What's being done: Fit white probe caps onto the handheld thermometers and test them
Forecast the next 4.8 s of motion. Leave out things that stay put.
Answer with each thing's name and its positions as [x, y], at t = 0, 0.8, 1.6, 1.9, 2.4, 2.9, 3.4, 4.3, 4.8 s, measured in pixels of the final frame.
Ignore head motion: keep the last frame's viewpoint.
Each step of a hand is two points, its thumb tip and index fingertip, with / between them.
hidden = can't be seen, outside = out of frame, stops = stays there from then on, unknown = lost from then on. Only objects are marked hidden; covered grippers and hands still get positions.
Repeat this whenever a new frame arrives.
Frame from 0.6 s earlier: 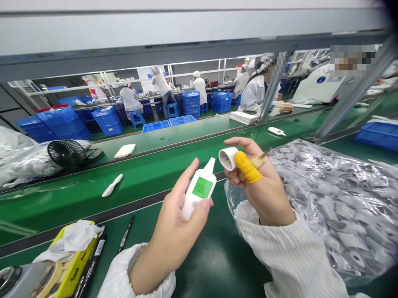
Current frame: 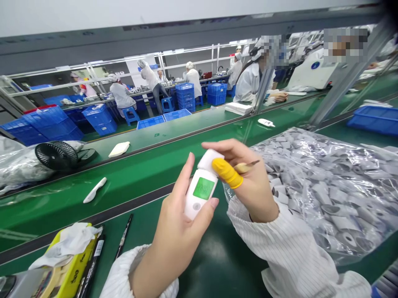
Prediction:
white handheld thermometer: [201, 190] [208, 188] [203, 185] [203, 185] [178, 178] [181, 181] [179, 181] [184, 182] [174, 176]
white probe cap: [211, 161] [213, 161] [208, 160] [208, 160] [173, 150] [178, 153] [185, 155] [187, 156] [175, 149]
small wooden-handled pry tool: [244, 167] [249, 166] [240, 168] [240, 167] [220, 171] [203, 175] [205, 173] [209, 180] [248, 216]
silver coin battery: hidden hidden hidden hidden [176, 170] [182, 178] [179, 176] hidden hidden
left hand: [214, 196]/[192, 155] [214, 196]/[204, 163] [213, 190]/[198, 197] [213, 189]/[198, 197] [175, 167]/[180, 158] [180, 171]/[181, 153] [182, 168]/[189, 161] [188, 186]/[191, 161] [180, 185]/[181, 157]
right hand: [209, 161]/[204, 147] [213, 154]/[205, 149] [208, 157]/[200, 151] [208, 155]/[201, 151] [211, 158]/[207, 164] [202, 172]/[206, 180] [190, 176]/[190, 174] [198, 172]/[190, 169] [255, 213]/[243, 214]

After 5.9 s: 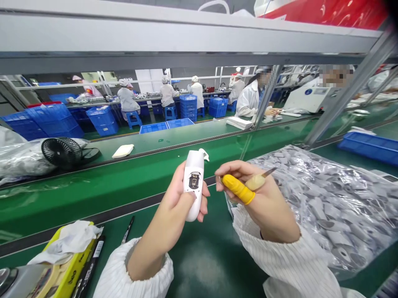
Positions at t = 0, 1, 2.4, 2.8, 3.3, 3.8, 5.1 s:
white handheld thermometer: [193, 186] [209, 181] [217, 181] [221, 178] [213, 180] [170, 161] [113, 184]
white handheld thermometer: [205, 154] [205, 154] [205, 154] [205, 154] [205, 154] hidden [160, 161]
white probe cap: [196, 159] [211, 159] [220, 163] [223, 160] [212, 156] [174, 154] [117, 177]
small wooden-handled pry tool: [257, 180] [238, 213] [233, 181] [227, 182] hidden hidden hidden
silver coin battery: [219, 180] [211, 181] [209, 186] [207, 183] [198, 179] hidden hidden
left hand: [197, 190]/[197, 162] [201, 191]/[198, 160] [207, 192]/[208, 161] [205, 190]/[200, 160] [201, 184]/[195, 155] [166, 169]/[162, 158] [153, 154]/[159, 151]
right hand: [218, 178]/[215, 175] [221, 187]/[210, 191] [205, 194]/[209, 179] [204, 195]/[203, 175] [246, 205]/[237, 203] [238, 217]/[232, 213] [240, 192]/[231, 181]

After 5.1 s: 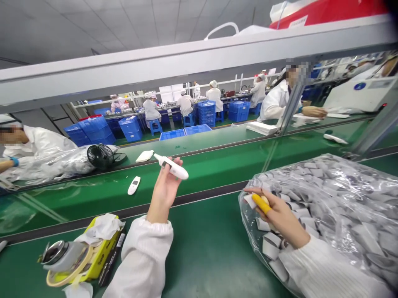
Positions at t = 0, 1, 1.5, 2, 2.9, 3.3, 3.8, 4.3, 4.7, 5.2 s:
white handheld thermometer: [172, 167] [217, 201] [216, 200] [220, 199] [215, 199] [215, 199] [197, 189] [197, 188] [201, 198] [201, 193]
white probe cap: [251, 199] [225, 181] [225, 181] [225, 179] [221, 182] [222, 182] [196, 166] [200, 169] [210, 175] [205, 170]
small wooden-handled pry tool: hidden [242, 183] [242, 187] [244, 182] [239, 187] [239, 186] [218, 182] [205, 191] [209, 201] [223, 214]
silver coin battery: hidden hidden hidden hidden hidden hidden [198, 186] [199, 190] [201, 191] [204, 192]
left hand: [168, 161]/[173, 158] [228, 209]/[215, 173] [228, 205]/[211, 170] [222, 205]/[213, 174] [221, 206]/[210, 211] [221, 204]/[211, 209] [196, 181]/[203, 178] [197, 186]/[201, 171] [203, 192]/[211, 176] [204, 195]/[201, 167]
right hand: [254, 204]/[245, 192] [220, 177]/[219, 175] [219, 176]/[217, 174] [222, 174]/[218, 173] [218, 179]/[214, 177] [219, 177]/[215, 176] [223, 183]/[222, 195] [212, 190]/[211, 196] [208, 192]/[201, 194] [207, 197]/[205, 195]

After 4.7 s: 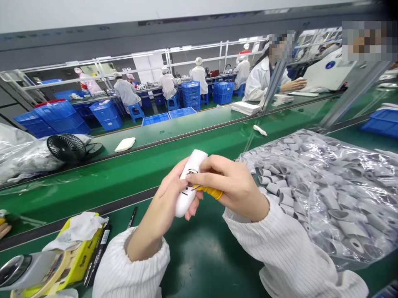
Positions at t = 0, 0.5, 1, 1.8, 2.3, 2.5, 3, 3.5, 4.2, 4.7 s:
white handheld thermometer: [189, 184] [188, 178] [188, 175] [190, 181] [179, 178] [188, 170] [161, 169] [148, 167] [106, 186] [106, 186]
white handheld thermometer: [260, 130] [260, 130] [260, 130] [260, 130] [260, 130] [260, 130] [260, 130] [240, 134] hidden [181, 179]
white probe cap: [198, 158] [192, 153] [190, 153] [191, 154] [179, 151] [200, 156] [162, 164] [153, 166] [112, 177] [112, 177]
white probe cap: hidden hidden hidden hidden hidden hidden hidden hidden [211, 142] [242, 140]
small wooden-handled pry tool: [198, 187] [215, 200] [215, 190] [229, 175] [251, 202] hidden hidden hidden hidden [266, 147]
left hand: [191, 177]/[200, 158] [193, 181]/[187, 150] [193, 184]/[183, 149] [194, 182]/[187, 149] [189, 181]/[182, 146] [190, 182]/[189, 147] [167, 168]/[162, 164] [158, 171]/[153, 164] [183, 163]/[203, 169] [196, 177]/[203, 166]
right hand: [197, 177]/[189, 180] [196, 183]/[194, 180] [189, 187]/[192, 188] [205, 182]/[205, 156] [255, 203]/[243, 194] [254, 198]/[242, 194] [229, 157]/[231, 152] unknown

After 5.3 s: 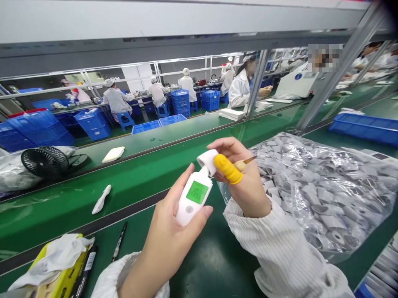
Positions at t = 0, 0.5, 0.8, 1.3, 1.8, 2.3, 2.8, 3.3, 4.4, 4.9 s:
white handheld thermometer: [195, 196] [196, 195] [196, 194] [203, 198] [197, 197] [195, 194] [191, 193] [182, 195] [171, 179] [174, 182]
white probe cap: [208, 161] [203, 167] [204, 167] [212, 171] [206, 173] [203, 170] [199, 169] [191, 168] [170, 152] [174, 155]
small wooden-handled pry tool: [241, 165] [236, 172] [234, 177] [236, 171] [227, 173] [225, 170] [223, 167] [249, 174] [196, 179] [197, 183]
left hand: [212, 202]/[191, 168] [210, 203]/[190, 169] [211, 205]/[194, 169] [212, 209]/[203, 182] [206, 205]/[191, 213] [203, 199]/[192, 211] [197, 196]/[187, 211] [192, 197]/[183, 201] [162, 171]/[178, 170] [170, 176]/[176, 163]
right hand: [211, 159]/[210, 150] [203, 163]/[202, 155] [202, 165]/[198, 157] [214, 178]/[200, 162] [206, 183]/[196, 165] [200, 178]/[193, 163] [219, 164]/[205, 159] [267, 189]/[243, 193] [201, 180]/[191, 185] [196, 184]/[197, 188]

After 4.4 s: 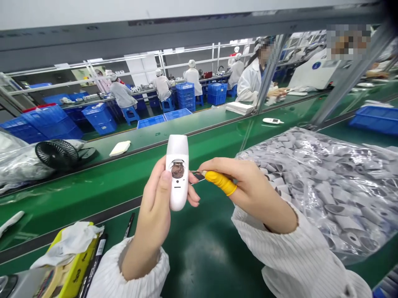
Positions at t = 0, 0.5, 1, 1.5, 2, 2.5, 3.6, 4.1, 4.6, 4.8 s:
white handheld thermometer: [178, 173] [181, 176] [179, 175] [178, 177] [191, 188] [194, 186] [191, 183] [194, 181] stops
white probe cap: [178, 145] [181, 148] [179, 148] [183, 150] [201, 162] [203, 161] [197, 157] [199, 159] stops
small wooden-handled pry tool: [204, 173] [206, 178] [207, 176] [202, 178] [204, 185] [211, 184] hidden [218, 184] [213, 183] [215, 186]
silver coin battery: [177, 170] [181, 175] [181, 175] [177, 177] [192, 185] [198, 183] hidden [193, 186] [197, 186] [198, 187]
left hand: [170, 164]/[185, 164] [177, 170]/[184, 156] [176, 172]/[179, 154] [177, 167]/[184, 156] [192, 192]/[204, 167] [195, 192]/[205, 164] [191, 193]/[190, 160] [195, 198]/[195, 157] [199, 194]/[194, 160] [201, 195]/[195, 161]
right hand: [209, 174]/[199, 179] [204, 179]/[206, 183] [206, 178]/[209, 183] [200, 181]/[204, 185] [203, 175]/[191, 180] [203, 177]/[196, 180] unknown

